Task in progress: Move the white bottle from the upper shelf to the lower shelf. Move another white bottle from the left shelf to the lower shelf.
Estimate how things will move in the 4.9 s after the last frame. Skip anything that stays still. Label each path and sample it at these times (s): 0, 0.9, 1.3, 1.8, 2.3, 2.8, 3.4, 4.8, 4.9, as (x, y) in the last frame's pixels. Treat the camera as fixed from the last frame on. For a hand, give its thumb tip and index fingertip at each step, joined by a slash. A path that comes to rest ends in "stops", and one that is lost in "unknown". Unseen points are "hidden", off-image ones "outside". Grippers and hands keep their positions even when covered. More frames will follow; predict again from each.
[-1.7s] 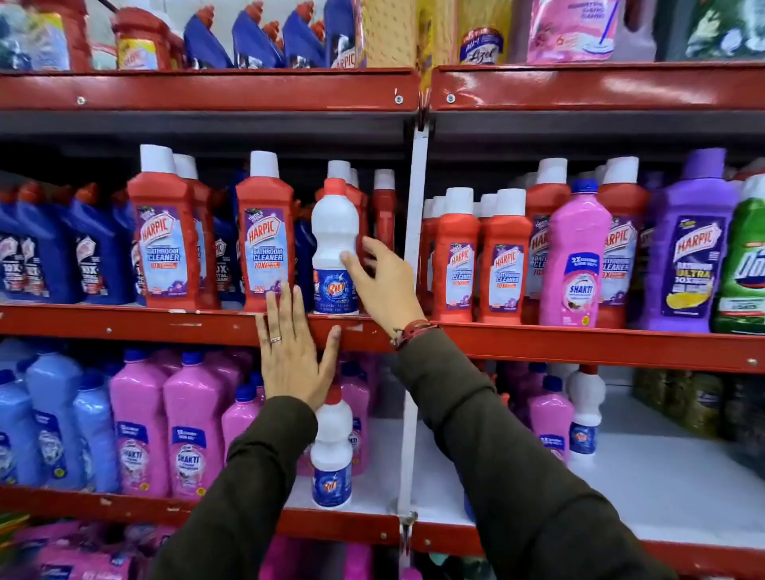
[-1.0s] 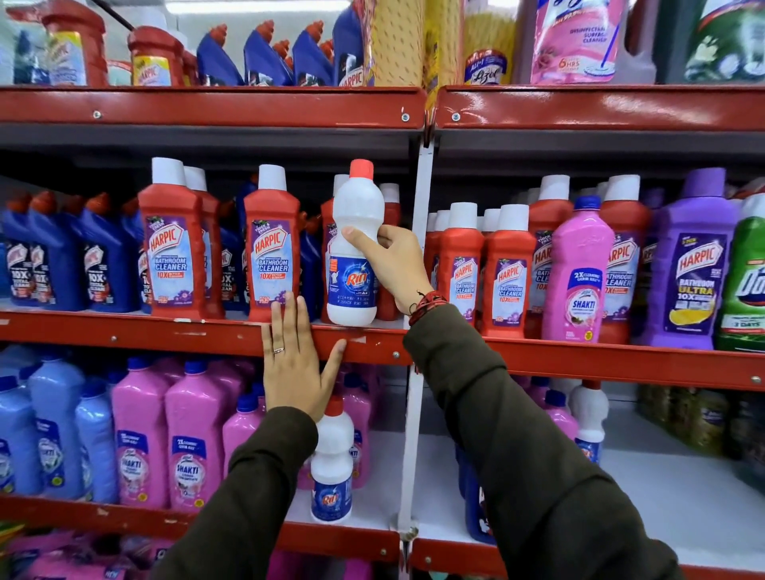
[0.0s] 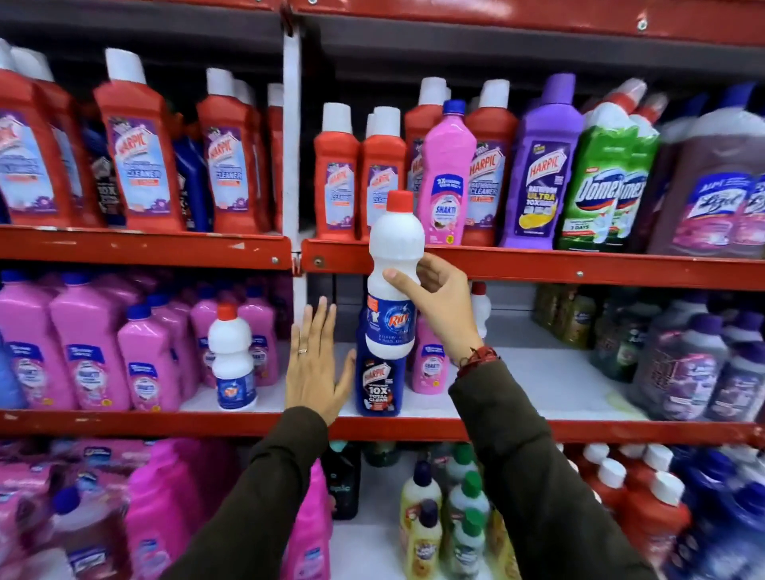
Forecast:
white Rin bottle with red cap: (393, 277) (498, 343) (491, 340) (484, 339) stops
white Rin bottle with red cap: (232, 356) (232, 356) (232, 356) (232, 356) (232, 356) (232, 356) (231, 354) (493, 354) (506, 352)
left hand: (351, 350)/(331, 307) (389, 421)/(346, 386) (386, 420)/(344, 383) (387, 417)/(347, 387) (344, 409)/(314, 371) (240, 410)/(201, 385) (233, 424)/(205, 389) (381, 433)/(347, 408) (381, 439)/(347, 407)
right hand: (389, 275)/(397, 259) (490, 348)/(499, 332) (485, 346)/(491, 331) (488, 355)/(507, 329) (393, 385)/(407, 344) (249, 374)/(261, 347) (212, 363)/(237, 345) (475, 364)/(487, 340) (488, 363)/(500, 341)

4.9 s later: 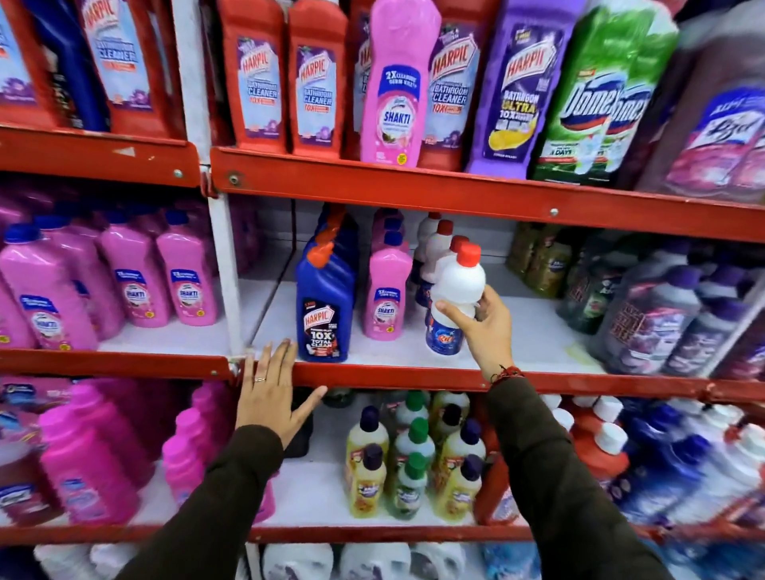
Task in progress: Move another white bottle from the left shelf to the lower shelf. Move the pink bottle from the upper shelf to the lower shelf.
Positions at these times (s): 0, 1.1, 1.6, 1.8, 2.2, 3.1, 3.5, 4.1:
pink Shakti bottle with blue cap: (399, 78) (399, 78) (399, 78) (399, 78) (401, 71) (408, 173) (401, 279) (396, 307)
left hand: (321, 386)/(289, 352) (312, 370)/(282, 333) (338, 213)/(302, 149) (344, 201)/(306, 138) (353, 208)/(306, 141) (318, 285)/(282, 230) (313, 350)/(279, 306) (317, 376)/(287, 341)
right hand: (442, 310)/(459, 287) (469, 300)/(500, 276) (430, 156)/(446, 122) (405, 98)/(424, 68) (396, 86)/(405, 80) (409, 186)/(417, 166) (404, 297)/(415, 269) (398, 321)/(407, 296)

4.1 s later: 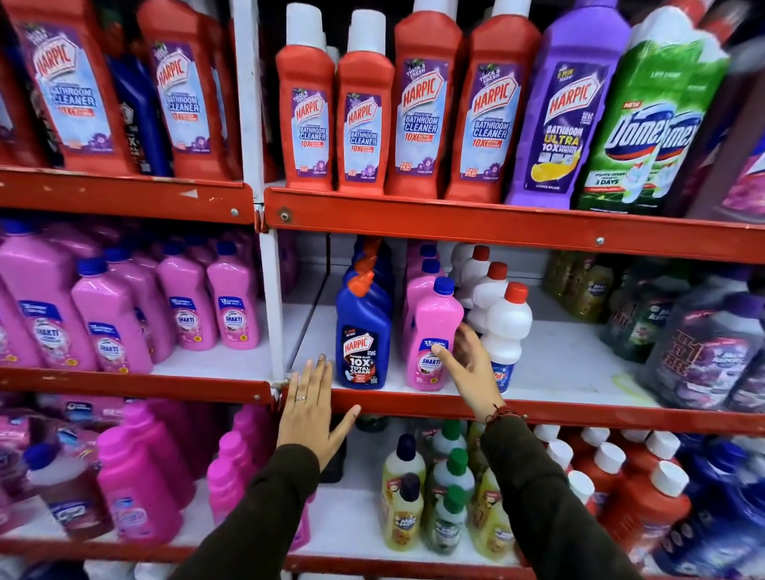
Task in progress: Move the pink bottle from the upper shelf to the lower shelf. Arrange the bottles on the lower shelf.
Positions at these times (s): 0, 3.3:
left hand: (356, 403)/(326, 366) (420, 372)/(412, 357)
right hand: (437, 349)/(445, 324) (487, 374)/(468, 367)

